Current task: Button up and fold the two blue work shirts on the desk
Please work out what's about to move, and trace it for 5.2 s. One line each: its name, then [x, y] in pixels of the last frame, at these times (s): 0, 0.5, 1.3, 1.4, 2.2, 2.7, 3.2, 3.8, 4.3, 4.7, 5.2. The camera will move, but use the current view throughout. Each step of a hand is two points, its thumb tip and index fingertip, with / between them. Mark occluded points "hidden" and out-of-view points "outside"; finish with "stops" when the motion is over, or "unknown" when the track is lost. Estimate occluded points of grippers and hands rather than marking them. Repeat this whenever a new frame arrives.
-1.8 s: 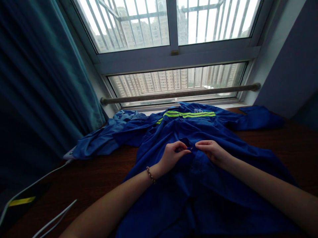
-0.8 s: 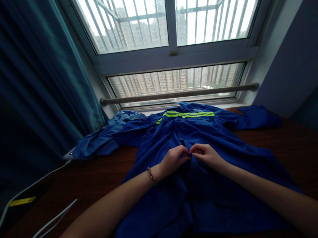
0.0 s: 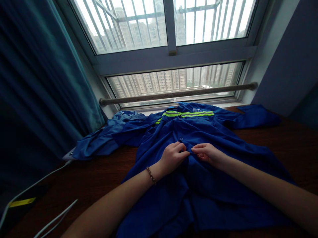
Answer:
left hand: [187, 154]/[189, 155] [182, 149]/[179, 149] [198, 176]/[198, 168] [199, 176]/[199, 168] [192, 158]/[197, 152] [192, 153]/[190, 149] [190, 152]/[188, 149] [189, 151]/[192, 148] [189, 153]/[191, 149] [191, 156]/[193, 155] [193, 159]/[194, 153]
right hand: [192, 150]/[193, 150] [200, 175]/[190, 165] [194, 147]/[195, 147] [195, 146]/[196, 147] [192, 154]/[191, 148] [194, 147]/[193, 148] [194, 147]/[193, 149] [195, 146]/[194, 148] [194, 150]/[193, 151] [192, 156]/[192, 158] [193, 155]/[194, 156]

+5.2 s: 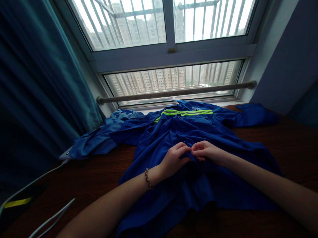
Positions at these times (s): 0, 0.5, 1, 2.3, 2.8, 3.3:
royal blue work shirt with neon stripes: [192, 149] [192, 149] [190, 150] [192, 161] [201, 175] [214, 196]
left hand: [191, 158]/[193, 152] [191, 157]/[188, 156] [187, 153]/[186, 157] [109, 225]/[130, 202] unknown
right hand: [192, 154]/[193, 154] [190, 156]/[194, 155] [190, 153]/[193, 153] [308, 192]/[281, 173] unknown

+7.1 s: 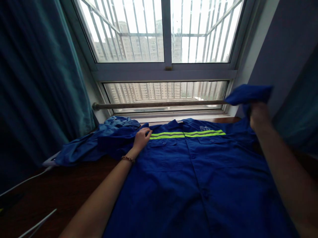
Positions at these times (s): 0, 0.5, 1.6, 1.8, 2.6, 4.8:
left hand: [151, 131]/[152, 131] [150, 133]/[150, 136] [158, 138]/[160, 137] [148, 134]/[150, 136] [153, 139]/[156, 137] [153, 138]/[150, 136]

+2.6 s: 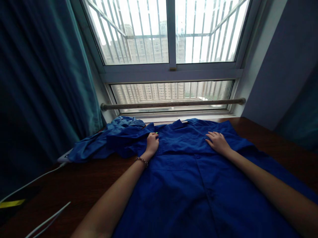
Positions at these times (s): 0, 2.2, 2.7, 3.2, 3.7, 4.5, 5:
left hand: [158, 138]/[161, 136] [158, 138]/[155, 135] [154, 132]/[153, 132] [154, 129]/[152, 128] [188, 148]/[193, 137] [159, 130]/[161, 127] [156, 134]/[152, 133]

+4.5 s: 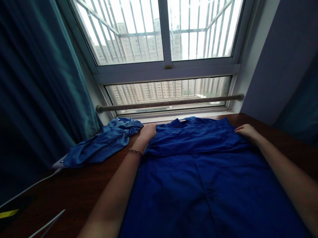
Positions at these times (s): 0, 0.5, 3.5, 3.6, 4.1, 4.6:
royal blue work shirt with neon stripes: [197, 167] [198, 167] [184, 168] [185, 167] [184, 167] [191, 174]
left hand: [156, 131]/[158, 127] [154, 134]/[149, 134] [135, 157]/[136, 154] [135, 155]/[136, 152] [130, 155]/[132, 149] [105, 225]/[127, 201]
right hand: [236, 132]/[235, 132] [236, 129]/[232, 125] unknown

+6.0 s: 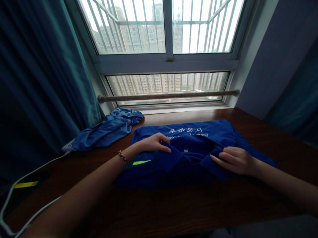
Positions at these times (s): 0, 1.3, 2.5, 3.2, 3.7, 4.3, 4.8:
royal blue work shirt with neon stripes: [190, 153] [190, 152] [191, 150] [189, 151] [212, 150] [214, 147] [247, 140]
left hand: [171, 152]/[167, 151] [175, 187]/[169, 185] [185, 173]/[192, 158] [179, 177]/[181, 155] [169, 154]/[172, 141] [175, 165]/[179, 149] [176, 167]/[180, 158]
right hand: [220, 159]/[210, 158] [215, 155]/[214, 151] [197, 171]/[188, 155] [203, 176]/[191, 156] [191, 169]/[183, 150] [185, 155]/[176, 142] [214, 130]/[212, 123]

